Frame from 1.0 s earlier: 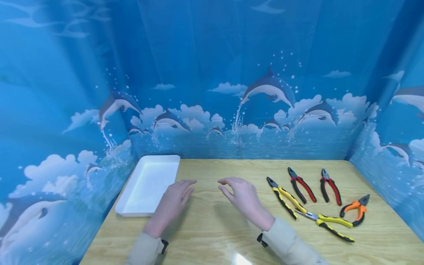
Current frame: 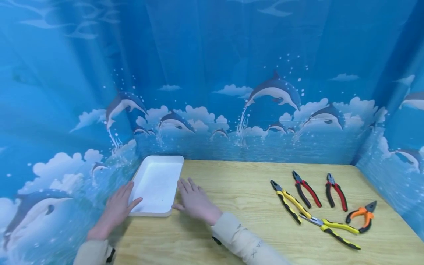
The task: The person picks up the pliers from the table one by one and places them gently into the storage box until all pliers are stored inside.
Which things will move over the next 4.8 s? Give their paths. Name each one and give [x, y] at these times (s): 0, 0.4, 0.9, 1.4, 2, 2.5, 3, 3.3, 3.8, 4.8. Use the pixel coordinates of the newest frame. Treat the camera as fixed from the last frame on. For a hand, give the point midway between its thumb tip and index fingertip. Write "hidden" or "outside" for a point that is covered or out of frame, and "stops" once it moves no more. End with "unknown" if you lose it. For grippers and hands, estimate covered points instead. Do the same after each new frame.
white plastic tray: [156, 185] [155, 185] [155, 185] [158, 186] [164, 186] [168, 187] [172, 187] [173, 187] [177, 187] [183, 188]
left hand: [136, 190] [133, 195] [133, 196] [137, 201] [144, 201] [147, 201] [150, 201] [152, 201] [155, 201] [162, 202]

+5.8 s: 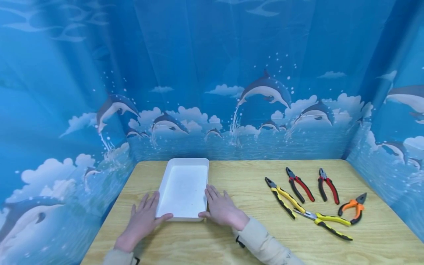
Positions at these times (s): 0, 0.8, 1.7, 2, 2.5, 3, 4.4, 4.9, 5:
white plastic tray: [184, 188] [188, 189] [193, 189] [194, 189] [196, 189] [198, 189] [205, 190] [208, 189] [209, 190]

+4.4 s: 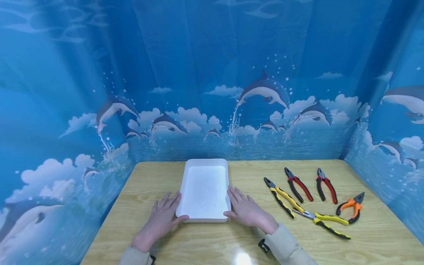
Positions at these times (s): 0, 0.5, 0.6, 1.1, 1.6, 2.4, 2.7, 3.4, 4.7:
white plastic tray: [205, 190] [208, 189] [209, 190] [213, 189] [216, 189] [221, 190] [224, 190] [229, 189] [235, 191]

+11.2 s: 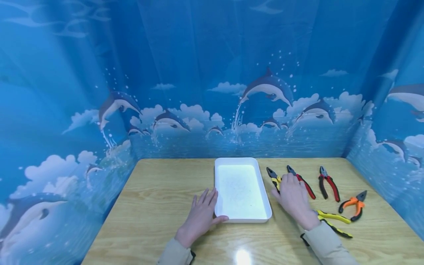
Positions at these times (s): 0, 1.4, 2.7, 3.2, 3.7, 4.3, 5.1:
yellow and black combination pliers: [279, 183] [250, 185] [237, 197] [235, 194] [235, 194] [236, 195] [229, 195]
right hand: [278, 187] [251, 188] [238, 200] [236, 197] [236, 200] [241, 202] [236, 200]

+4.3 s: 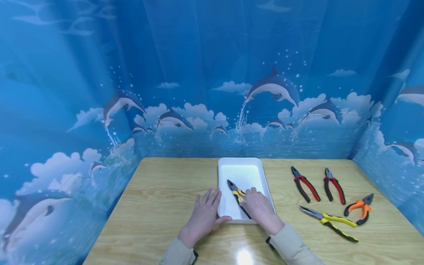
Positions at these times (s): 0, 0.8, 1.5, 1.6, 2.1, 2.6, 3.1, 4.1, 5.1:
yellow and black combination pliers: [239, 196] [232, 195] [227, 194] stops
right hand: [244, 202] [239, 201] [232, 202] [231, 202] [231, 198] [265, 190] [293, 190] [316, 200] unknown

